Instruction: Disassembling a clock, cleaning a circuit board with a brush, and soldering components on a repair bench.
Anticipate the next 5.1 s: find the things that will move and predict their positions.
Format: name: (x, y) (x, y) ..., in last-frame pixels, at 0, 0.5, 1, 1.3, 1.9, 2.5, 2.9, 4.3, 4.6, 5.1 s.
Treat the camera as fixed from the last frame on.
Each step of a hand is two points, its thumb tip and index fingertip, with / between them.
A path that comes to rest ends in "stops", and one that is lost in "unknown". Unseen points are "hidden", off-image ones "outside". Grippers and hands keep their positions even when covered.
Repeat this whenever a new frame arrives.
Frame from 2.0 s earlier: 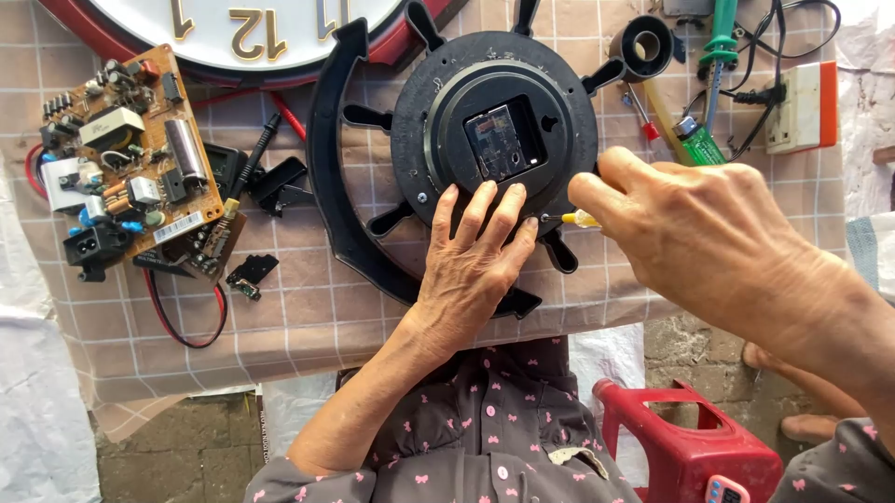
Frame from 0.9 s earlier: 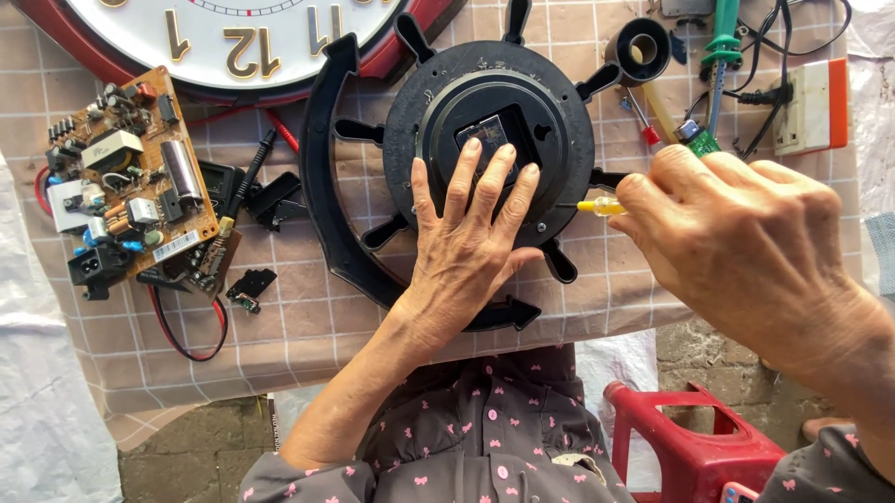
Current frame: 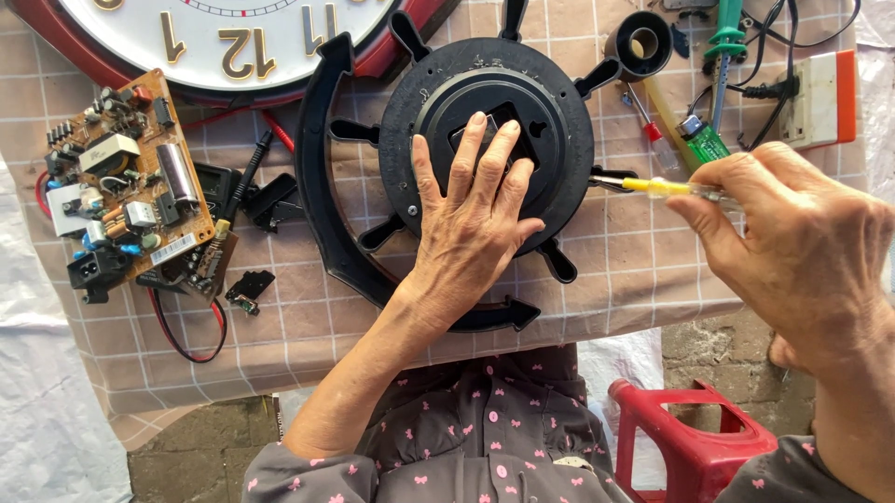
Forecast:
yellow tester screwdriver: (667, 187) (625, 159) (643, 149) (654, 149) (632, 153) (652, 154) (645, 154) (599, 241) (598, 236) (549, 236)
left hand: (539, 227)/(522, 167) (468, 252)/(386, 175) (469, 256)/(394, 180) (470, 256)/(397, 182) (490, 280)/(443, 211) (538, 294)/(531, 245) (538, 294)/(531, 242) (531, 293)/(528, 236) stops
right hand: (664, 191)/(703, 182) (647, 179)/(642, 187) (665, 169)/(649, 176) (673, 168)/(655, 178) (650, 179)/(638, 185) (667, 179)/(648, 181) (662, 174)/(645, 177) (604, 246)/(617, 241) (607, 241)/(619, 238) (588, 224)/(587, 272)

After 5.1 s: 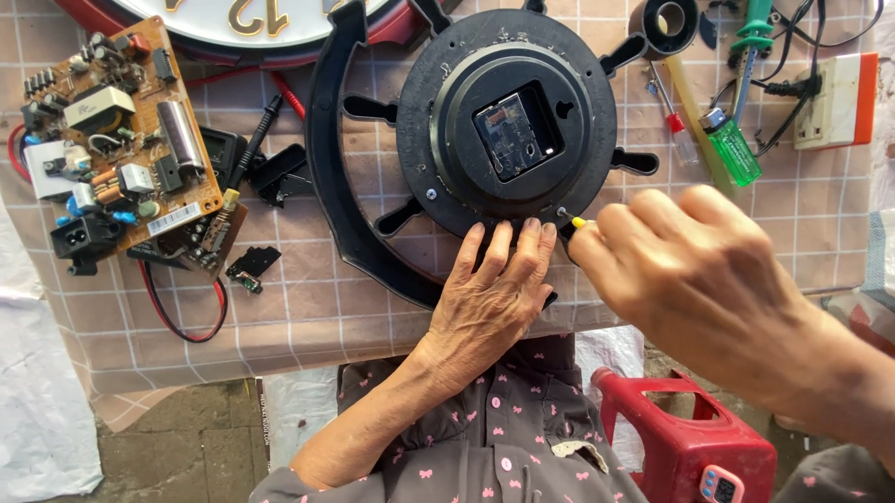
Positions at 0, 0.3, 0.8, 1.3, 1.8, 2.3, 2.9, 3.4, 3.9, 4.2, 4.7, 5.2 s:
ship-wheel and anchor clock: (506, 123) (506, 125) (505, 124) (504, 127) (506, 126) (506, 126) (507, 125) (509, 121) (511, 124) (514, 127) (520, 129) (528, 130)
yellow tester screwdriver: (583, 225) (598, 206) (608, 215) (588, 213) (582, 215) (589, 216) (611, 213) (653, 212) (649, 206) (707, 241) (713, 247) (669, 207)
left hand: (546, 284)/(553, 227) (545, 283)/(550, 228) (544, 283)/(549, 227) (544, 284)/(550, 229) (544, 282)/(551, 228) (545, 282)/(551, 226) (546, 282)/(551, 226) (550, 282)/(553, 226) (492, 247)/(432, 192) (497, 247)/(490, 194) (525, 208)/(580, 174) (529, 209)/(591, 174)
right hand: (625, 214)/(622, 263) (603, 186)/(653, 206) (599, 232)/(683, 242) (628, 184)/(644, 224) (617, 189)/(640, 223) (618, 205)/(637, 216) (613, 223)/(671, 216) (632, 216)/(665, 202) (614, 172)/(625, 130) (618, 179)/(635, 130) (607, 219)/(574, 209) (675, 207)/(682, 173)

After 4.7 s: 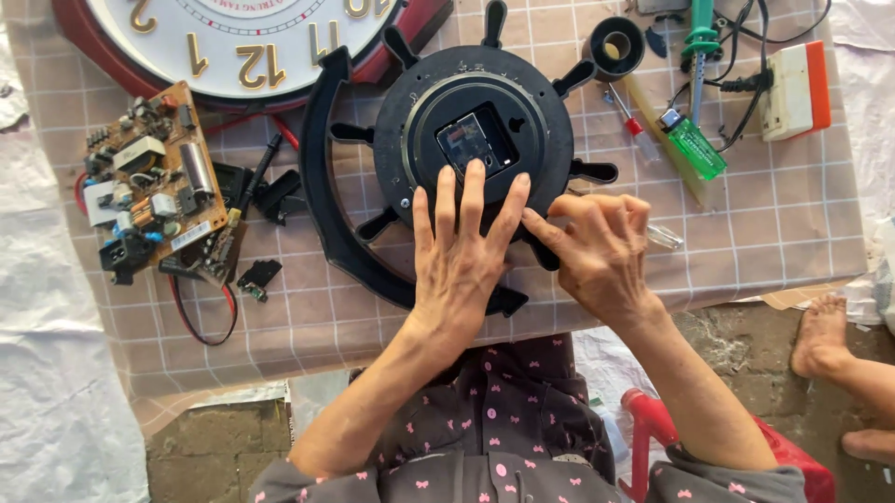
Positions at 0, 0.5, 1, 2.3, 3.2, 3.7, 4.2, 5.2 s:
ship-wheel and anchor clock: (474, 144) (480, 144) (477, 144) (409, 23) (439, 120) (462, 156) (456, 153) (458, 145)
yellow tester screwdriver: (654, 233) (606, 200) (590, 217) (598, 227) (616, 218) (639, 210) (643, 216) (648, 225)
left hand: (486, 214)/(523, 177) (488, 213)/(532, 176) (489, 211)/(527, 172) (432, 203)/(356, 34) (366, 188)/(372, 133) (406, 180)/(410, 155) (391, 188)/(395, 168) (298, 215)/(348, 166)
right hand: (557, 216)/(524, 209) (617, 200)/(618, 169) (602, 190)/(625, 158) (598, 236)/(605, 215) (615, 228)/(623, 224) (635, 214)/(647, 209) (616, 201)/(632, 182) (521, 148)/(530, 83)

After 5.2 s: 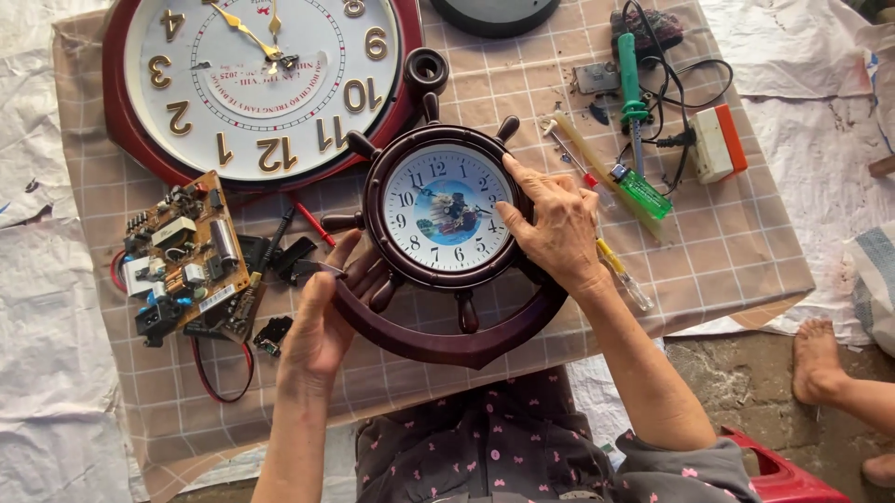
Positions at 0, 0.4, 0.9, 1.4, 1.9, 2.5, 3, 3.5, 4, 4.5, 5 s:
small dark cleaning rag: (650, 31) (650, 31) (650, 31) (680, 1) (545, 335) (439, 380) (562, 274) (486, 267) (453, 205) (385, 254) (369, 219)
left hand: (317, 275)/(356, 232) (339, 265)/(307, 238) (331, 298)/(286, 270) (331, 339)/(280, 322) (520, 413)/(446, 321) (434, 380)/(412, 332) (474, 377)/(441, 316) (483, 376)/(449, 338) (476, 373)/(447, 337) stops
right hand: (500, 207)/(502, 156) (497, 208)/(502, 158) (582, 101)/(613, 74) outside (557, 299)/(555, 299) (495, 398)/(461, 378) (551, 278)/(555, 259) (503, 280)/(480, 254) (475, 198)/(456, 174) (378, 240)/(355, 231) (371, 208)/(357, 203)

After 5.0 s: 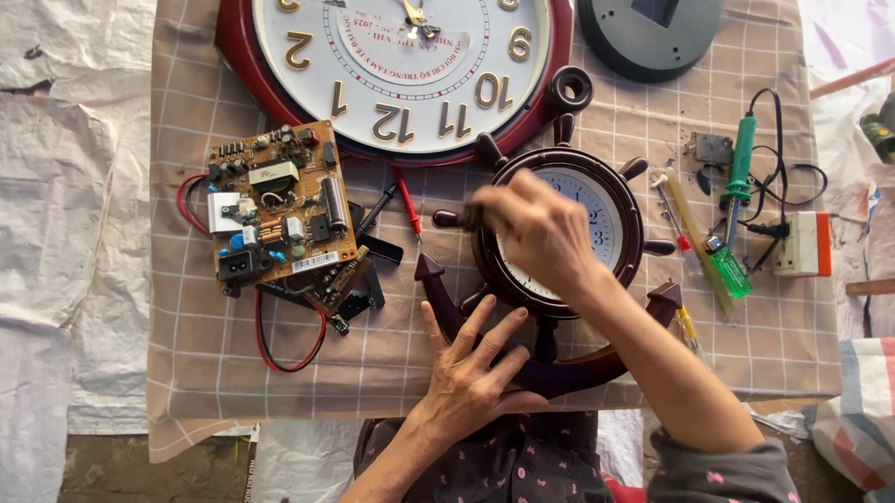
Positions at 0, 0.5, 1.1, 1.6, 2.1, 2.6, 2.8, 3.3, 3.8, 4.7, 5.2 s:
ship-wheel and anchor clock: (557, 231) (559, 230) (575, 224) (593, 240) (611, 249) (588, 243) (591, 241) (575, 225) (567, 220) stops
small dark cleaning rag: (478, 217) (620, 203) (566, 312) (559, 316) (549, 312) (631, 311) (573, 328) (661, 338) (614, 350) (649, 253) (594, 100)
left hand: (556, 401)/(523, 354) (559, 404)/(523, 355) (558, 387)/(531, 349) (567, 368)/(532, 314) (592, 377)/(547, 306) (552, 362)/(520, 303) (549, 357)/(525, 302) (559, 384)/(532, 319) (546, 360)/(562, 344) stops
right hand: (487, 207)/(478, 198) (634, 207)/(632, 188) (580, 302)/(578, 280) (580, 306)/(573, 295) (576, 288)/(569, 291) (644, 311)/(631, 298) (581, 339)/(572, 326) (670, 349)/(672, 340) (613, 354)/(617, 341) (649, 251)/(663, 223) (596, 82)/(597, 71)

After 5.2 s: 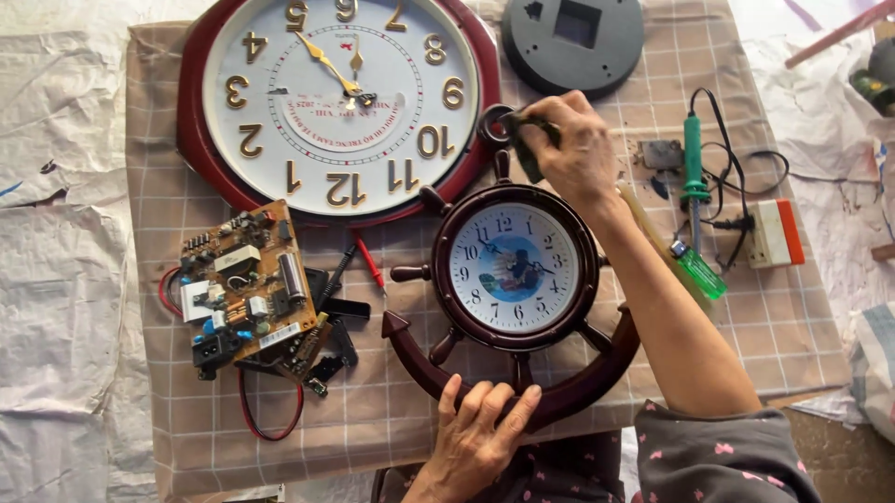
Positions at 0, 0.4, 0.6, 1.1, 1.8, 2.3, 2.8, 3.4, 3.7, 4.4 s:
ship-wheel and anchor clock: (515, 267) (510, 263) (509, 263) (510, 269) (507, 265) (505, 265) (516, 265) (532, 260) (539, 264) (545, 259)
small dark cleaning rag: (527, 142) (503, 112) (502, 116) (457, 225) (415, 229) (381, 330) (399, 353) (551, 392) (695, 321) (608, 242)
left hand: (516, 410)/(535, 388) (513, 401)/(531, 383) (508, 397)/(529, 381) (510, 406)/(531, 386) (506, 403)/(528, 383) (507, 409)/(531, 389) (484, 439)/(464, 437) (449, 368)/(388, 337) (447, 368)/(388, 338) (452, 375)/(385, 344)
right hand: (524, 126)/(524, 115) (508, 96)/(512, 92) (500, 106)/(509, 100) (437, 227)/(435, 218) (408, 232)/(424, 224) (411, 325)/(384, 335) (401, 361)/(398, 358) (567, 420)/(561, 432) (703, 317)/(687, 320) (616, 263)/(612, 235)

